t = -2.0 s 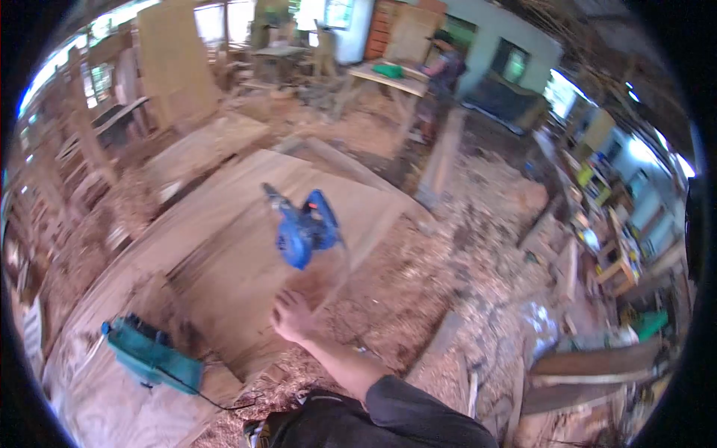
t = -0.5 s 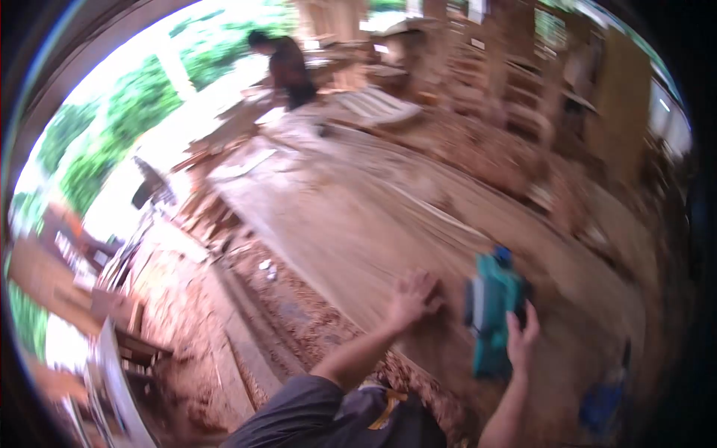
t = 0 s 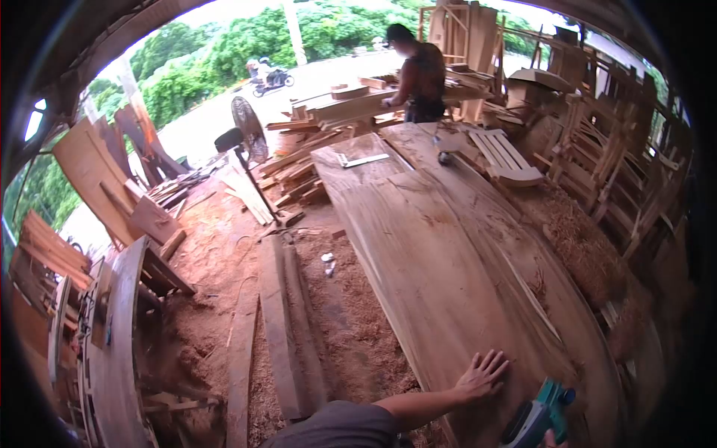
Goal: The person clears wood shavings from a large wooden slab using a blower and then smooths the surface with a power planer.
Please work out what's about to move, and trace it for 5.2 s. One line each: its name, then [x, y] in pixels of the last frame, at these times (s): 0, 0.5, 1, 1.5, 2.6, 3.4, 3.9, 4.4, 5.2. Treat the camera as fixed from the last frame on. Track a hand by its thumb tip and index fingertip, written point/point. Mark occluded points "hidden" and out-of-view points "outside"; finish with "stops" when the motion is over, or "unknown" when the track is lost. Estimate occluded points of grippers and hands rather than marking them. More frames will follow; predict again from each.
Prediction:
teal electric planer: [538, 418] [560, 421] [578, 424] outside outside outside [580, 436] outside [610, 417]

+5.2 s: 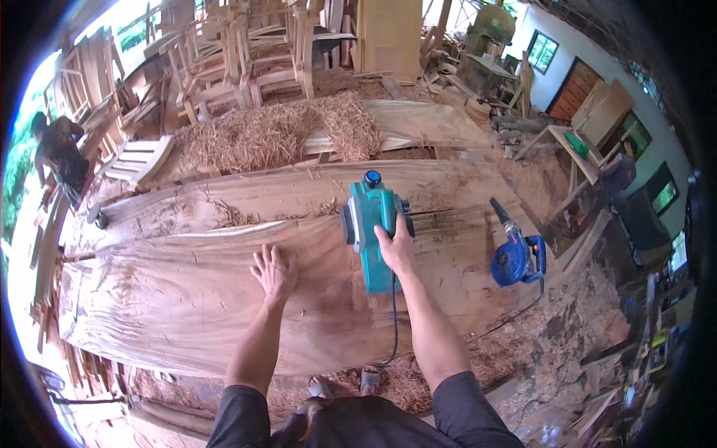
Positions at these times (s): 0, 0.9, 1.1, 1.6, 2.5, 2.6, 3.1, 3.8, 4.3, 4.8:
teal electric planer: [375, 227] [387, 277] [380, 247] [399, 348] [378, 257] [385, 289] [389, 309] [381, 269] [384, 299] [381, 295]
left hand: [297, 254]/[277, 242] [347, 244]/[337, 237] [323, 262]/[310, 254] [311, 265]/[297, 256] [305, 260]/[299, 253] [305, 262]/[300, 256] [308, 259]/[303, 255] [307, 257]/[301, 252] [308, 259]/[305, 258] [302, 258]/[301, 257]
right hand: [380, 229]/[395, 212] [392, 292]/[409, 265] [383, 249]/[397, 233] [414, 373]/[425, 359] [392, 246]/[392, 243] [404, 289]/[404, 284] [412, 326]/[412, 315] [396, 265]/[396, 262] [405, 315]/[407, 306] [398, 304]/[400, 291]

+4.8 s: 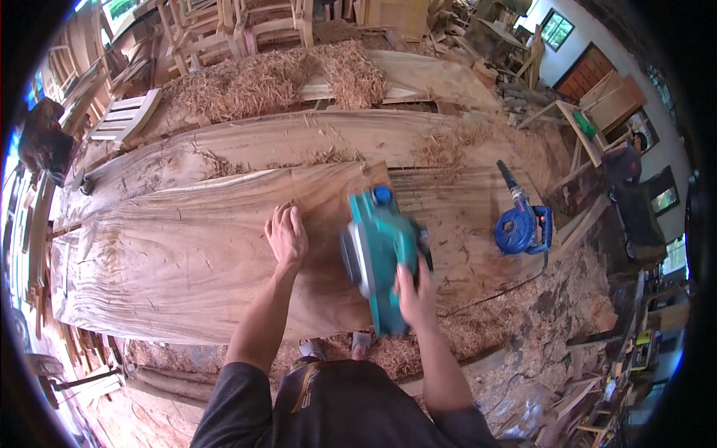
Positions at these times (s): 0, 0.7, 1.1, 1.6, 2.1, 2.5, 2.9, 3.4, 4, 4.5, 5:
teal electric planer: [383, 255] [365, 200] [388, 294] [379, 246] [382, 265] [382, 275] [369, 206] [379, 290] [365, 219] [375, 279] [369, 216]
left hand: [294, 211]/[294, 209] [293, 209]/[298, 215] [388, 243]/[368, 232] [346, 199]/[338, 190] [299, 205]/[282, 189] [300, 205]/[281, 189] unknown
right hand: [402, 266]/[404, 252] [375, 188]/[383, 182] [401, 319]/[412, 299] [393, 263]/[403, 250] [400, 288]/[405, 275] [404, 305]/[408, 293] [382, 201]/[386, 198] [393, 329]/[406, 311] [381, 222]/[382, 217] [395, 316]/[400, 299] [385, 214]/[385, 213]

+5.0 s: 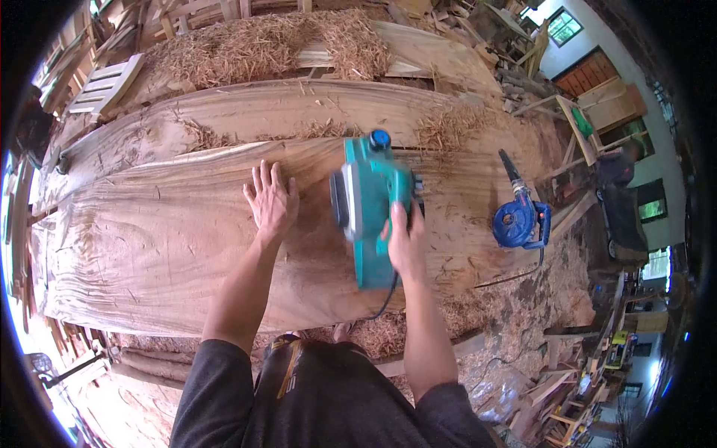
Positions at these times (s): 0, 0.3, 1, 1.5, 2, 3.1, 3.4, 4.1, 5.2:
teal electric planer: [375, 204] [385, 302] [373, 189] [379, 282] [367, 174] [377, 195] [415, 294] [416, 225] [422, 304]
left hand: [291, 181]/[273, 164] [293, 182]/[272, 164] [292, 181]/[275, 163] [291, 181]/[276, 166] [288, 176]/[275, 164] [289, 176]/[275, 164] [293, 184]/[275, 164] [296, 180]/[278, 164] [436, 267]/[421, 259]
right hand: [396, 204]/[393, 201] [407, 344]/[407, 330] [388, 185]/[395, 176] [400, 329]/[412, 308] [383, 170]/[389, 164] [396, 192]/[403, 180] [436, 330]/[444, 308] [436, 242]/[440, 222] [440, 304]/[445, 287]

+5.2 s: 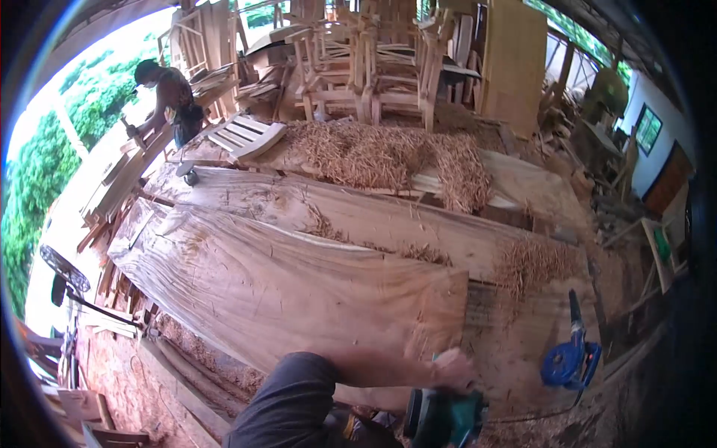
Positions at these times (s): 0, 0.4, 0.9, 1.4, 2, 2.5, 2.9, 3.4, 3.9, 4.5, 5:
teal electric planer: [446, 414] [462, 340] [445, 418] [464, 332] [456, 369] [470, 311] [447, 403] [473, 325] [434, 395] [444, 306] [410, 397]
left hand: [470, 388]/[460, 379] [489, 297]/[476, 288] [470, 387]/[470, 375] [397, 288]/[384, 266] [398, 287]/[383, 263] [398, 287]/[383, 263] [398, 286]/[383, 263] [398, 285]/[384, 262] [380, 279]/[370, 258] stops
right hand: [460, 418]/[471, 406] [478, 345]/[487, 335] [428, 445]/[472, 437] [464, 348]/[483, 336] [462, 392]/[468, 383] [483, 308]/[485, 306] [442, 434]/[456, 422] [475, 326]/[485, 321] [429, 429]/[442, 417] [453, 300]/[459, 299] [399, 438]/[418, 425]

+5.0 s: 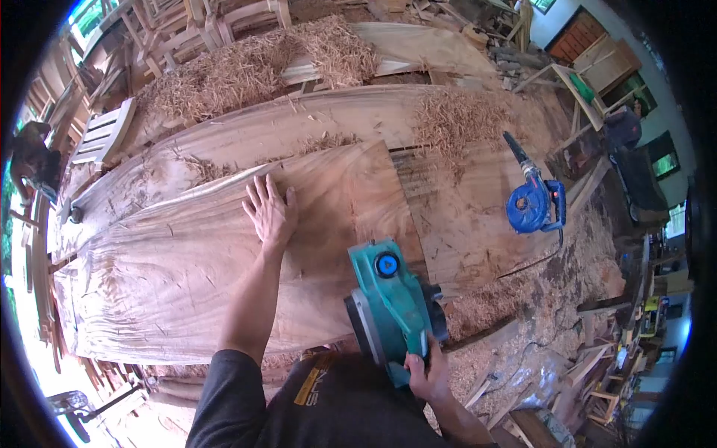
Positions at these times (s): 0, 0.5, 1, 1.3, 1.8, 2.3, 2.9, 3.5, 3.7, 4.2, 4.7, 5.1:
teal electric planer: [392, 307] [371, 205] [413, 307] [403, 274] [376, 181] [403, 296] [371, 198] [378, 264] [369, 224] [374, 253] [373, 256] [362, 192]
left hand: [290, 192]/[266, 177] [290, 191]/[265, 176] [287, 186]/[262, 172] [289, 189]/[265, 175] [290, 189]/[265, 174] [290, 189]/[265, 176] [291, 189]/[266, 174] [271, 170]/[253, 162] stops
right hand: [409, 357]/[419, 332] [386, 203]/[388, 198] [442, 346]/[441, 325] [433, 309]/[430, 291] [388, 168]/[386, 169] [428, 340]/[428, 321] [378, 198]/[389, 186] [389, 298]/[404, 274] [379, 240]/[390, 225] [388, 276]/[398, 257] [391, 283]/[396, 265] [375, 188]/[382, 183]

